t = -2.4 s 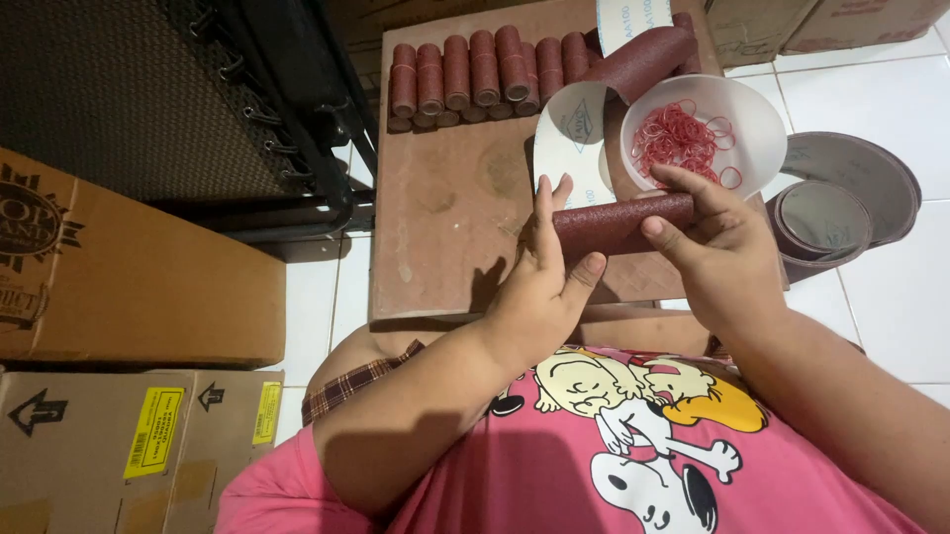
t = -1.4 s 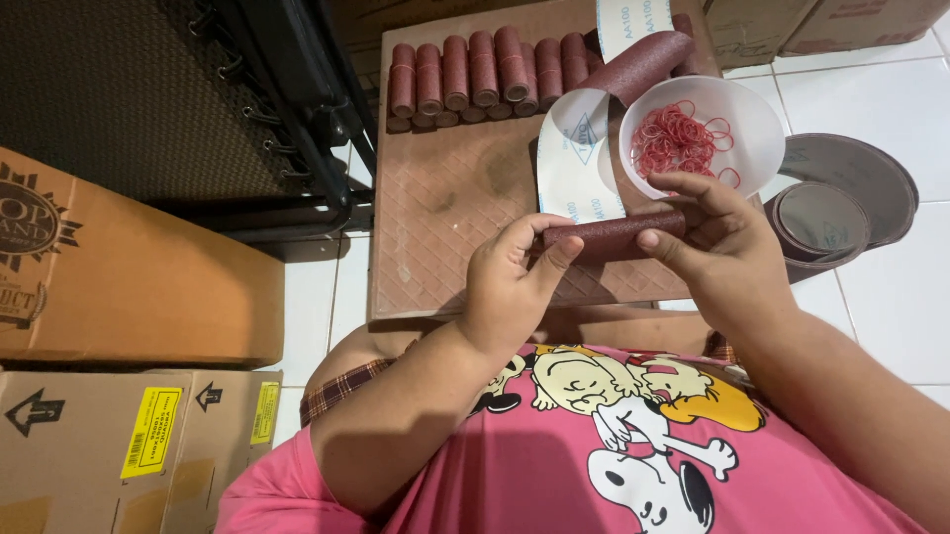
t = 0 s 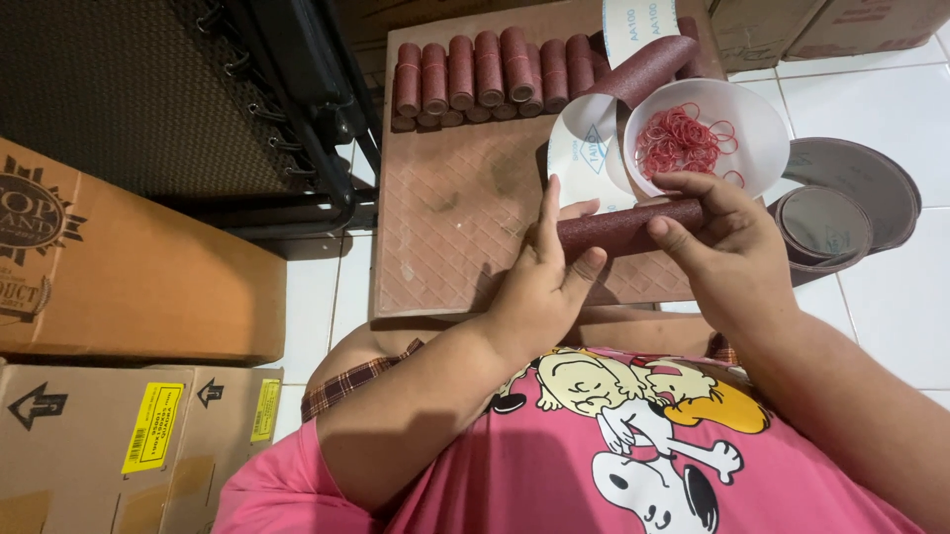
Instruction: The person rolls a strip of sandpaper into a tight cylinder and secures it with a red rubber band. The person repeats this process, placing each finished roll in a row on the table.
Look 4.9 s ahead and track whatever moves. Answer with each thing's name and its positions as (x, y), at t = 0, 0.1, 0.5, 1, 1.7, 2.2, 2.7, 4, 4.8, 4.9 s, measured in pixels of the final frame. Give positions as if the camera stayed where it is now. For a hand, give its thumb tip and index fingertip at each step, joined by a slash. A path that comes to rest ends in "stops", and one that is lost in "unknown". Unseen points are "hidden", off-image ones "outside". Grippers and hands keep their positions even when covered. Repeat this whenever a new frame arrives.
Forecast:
maroon sandpaper strip roll: (628, 227) (623, 228) (617, 230) (631, 223) (633, 218) (627, 220) (615, 223) (557, 228) (578, 315) (577, 312)
left hand: (598, 253)/(550, 180) (593, 247)/(552, 177) (583, 239)/(572, 222) (596, 244)/(574, 212) (596, 241)/(554, 168) (600, 250)/(556, 172) (590, 243)/(577, 220) (520, 248)/(508, 221) (538, 320)/(539, 285) (533, 316)/(533, 281)
right hand: (653, 221)/(661, 180) (650, 226)/(661, 180) (656, 237)/(662, 176) (672, 213)/(685, 179) (661, 222)/(670, 173) (652, 222)/(662, 187) (646, 235)/(659, 180) (614, 66)/(616, 47) (503, 40)/outside (492, 58)/(480, 41)

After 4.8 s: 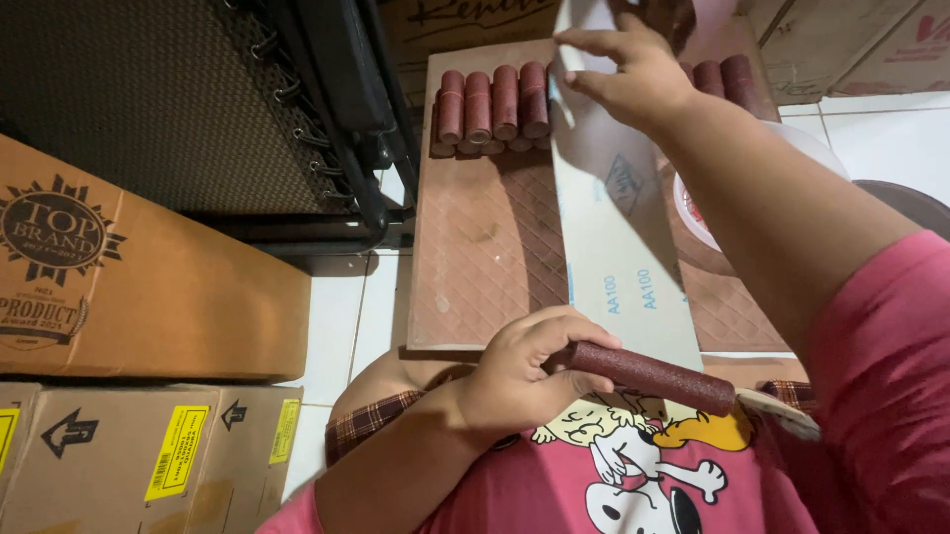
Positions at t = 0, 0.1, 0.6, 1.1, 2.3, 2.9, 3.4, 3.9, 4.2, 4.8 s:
maroon sandpaper strip roll: (646, 372) (643, 368) (603, 294) (615, 306) (634, 305) (635, 301) (630, 295) (636, 309) stops
left hand: (615, 384)/(615, 345) (610, 380)/(609, 341) (579, 305)/(566, 268) (582, 309)/(557, 254) (615, 308)/(595, 261) (615, 312)/(595, 259) (612, 311)/(594, 273) (613, 307)/(595, 256) (612, 312)/(591, 252) (623, 317)/(604, 278)
right hand: (567, 77)/(560, 32) (552, 94)/(540, 75) (588, 167)/(573, 143) (653, 327)/(634, 261) (663, 303)/(663, 261) (674, 301)/(680, 257) (670, 304)/(684, 242) (679, 303)/(666, 239) (655, 325)/(668, 241) (672, 299)/(669, 253)

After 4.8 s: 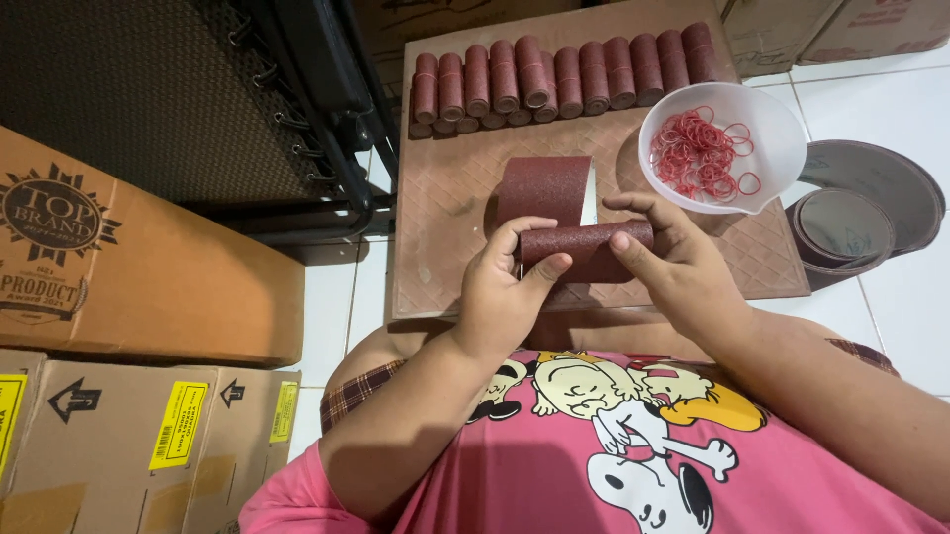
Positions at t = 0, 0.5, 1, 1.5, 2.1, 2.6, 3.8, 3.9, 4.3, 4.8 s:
left hand: (570, 259)/(553, 225) (576, 255)/(559, 226) (584, 265)/(564, 224) (576, 265)/(551, 217) (558, 253)/(538, 201) (553, 249)/(529, 198) (569, 264)/(544, 210) stops
right hand: (615, 240)/(613, 200) (617, 238)/(613, 219) (614, 254)/(616, 223) (609, 258)/(613, 217) (610, 247)/(614, 217) (596, 269)/(612, 176) (619, 242)/(622, 207) (623, 235)/(620, 221) (623, 255)/(634, 169) (611, 266)/(629, 177)

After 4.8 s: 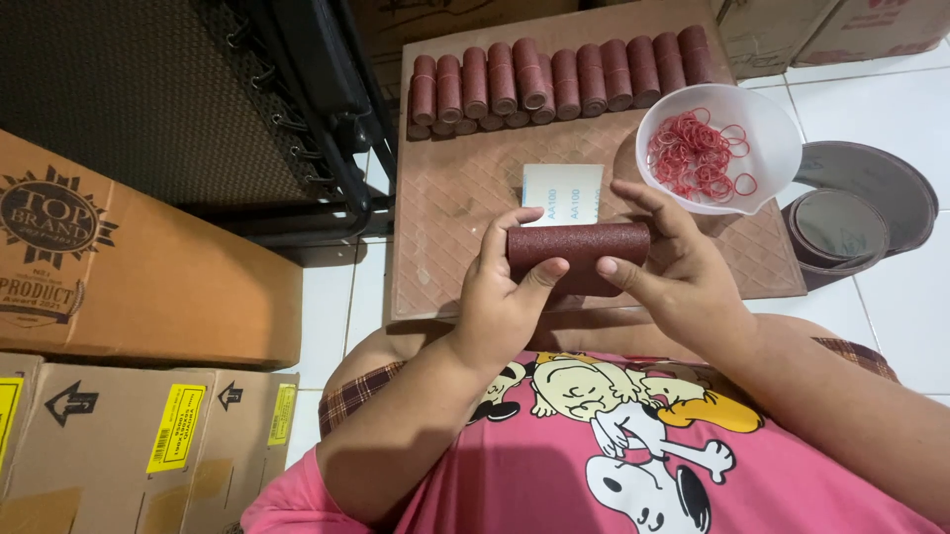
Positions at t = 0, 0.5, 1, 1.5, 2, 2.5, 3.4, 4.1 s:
left hand: (565, 261)/(537, 212) (575, 266)/(548, 221) (580, 272)/(545, 213) (577, 276)/(538, 204) (581, 276)/(544, 229) (580, 261)/(549, 224) (560, 254)/(538, 198) (553, 250)/(525, 184)
right hand: (609, 267)/(626, 179) (621, 246)/(619, 192) (623, 257)/(635, 193) (617, 267)/(631, 198) (612, 274)/(624, 199) (635, 235)/(622, 192) (608, 271)/(633, 185) (595, 275)/(633, 170)

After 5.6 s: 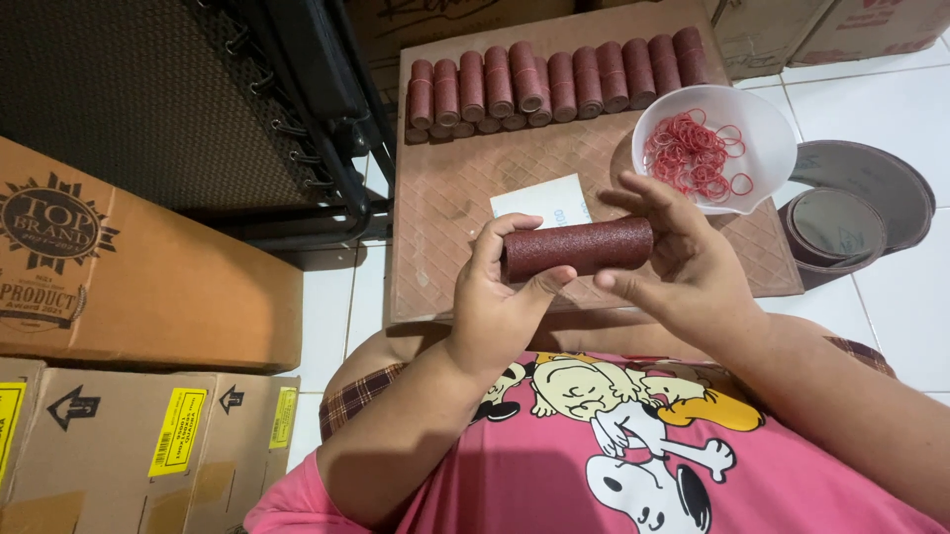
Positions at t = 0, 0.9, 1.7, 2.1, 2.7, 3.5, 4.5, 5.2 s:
left hand: (574, 270)/(537, 220) (577, 267)/(541, 213) (557, 263)/(525, 218) (564, 269)/(534, 211) (567, 262)/(516, 193) (572, 268)/(538, 220) (588, 272)/(553, 223) (575, 263)/(537, 211)
right hand: (590, 288)/(623, 171) (608, 272)/(612, 215) (671, 275)/(679, 260) (621, 268)/(620, 212) (607, 262)/(645, 159) (600, 294)/(621, 176) (611, 262)/(624, 197) (596, 278)/(613, 192)

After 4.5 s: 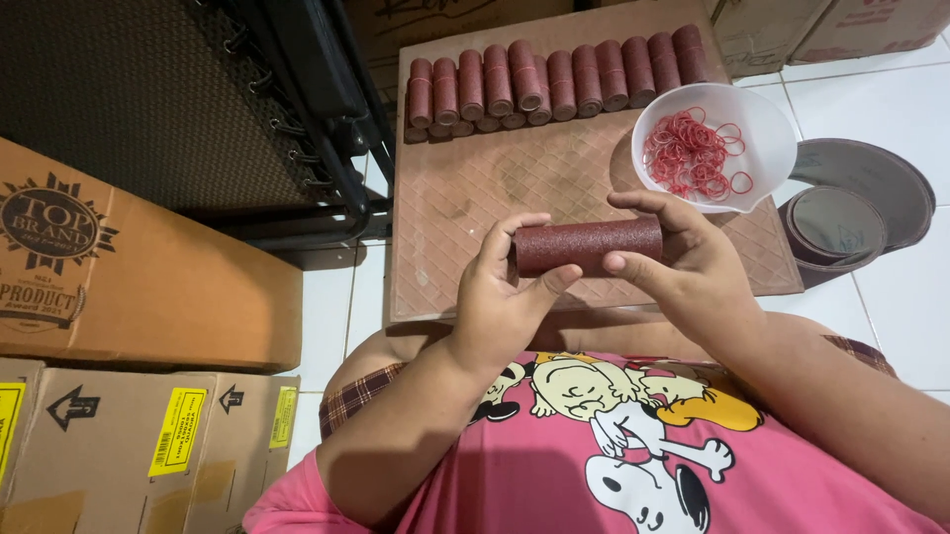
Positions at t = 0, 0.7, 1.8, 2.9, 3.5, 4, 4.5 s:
maroon sandpaper strip roll: (588, 246) (580, 248) (577, 246) (569, 262) (577, 257) (546, 237) (547, 239)
left hand: (587, 272)/(552, 223) (574, 263)/(536, 211) (575, 273)/(533, 213) (548, 241)/(548, 254) (586, 285)/(581, 236) (558, 256)/(544, 226) (559, 258)/(547, 228)
right hand: (610, 262)/(624, 197) (595, 278)/(613, 192) (600, 267)/(612, 198) (605, 283)/(591, 257) (595, 250)/(592, 224) (702, 170)/(697, 157) (691, 176)/(693, 172)

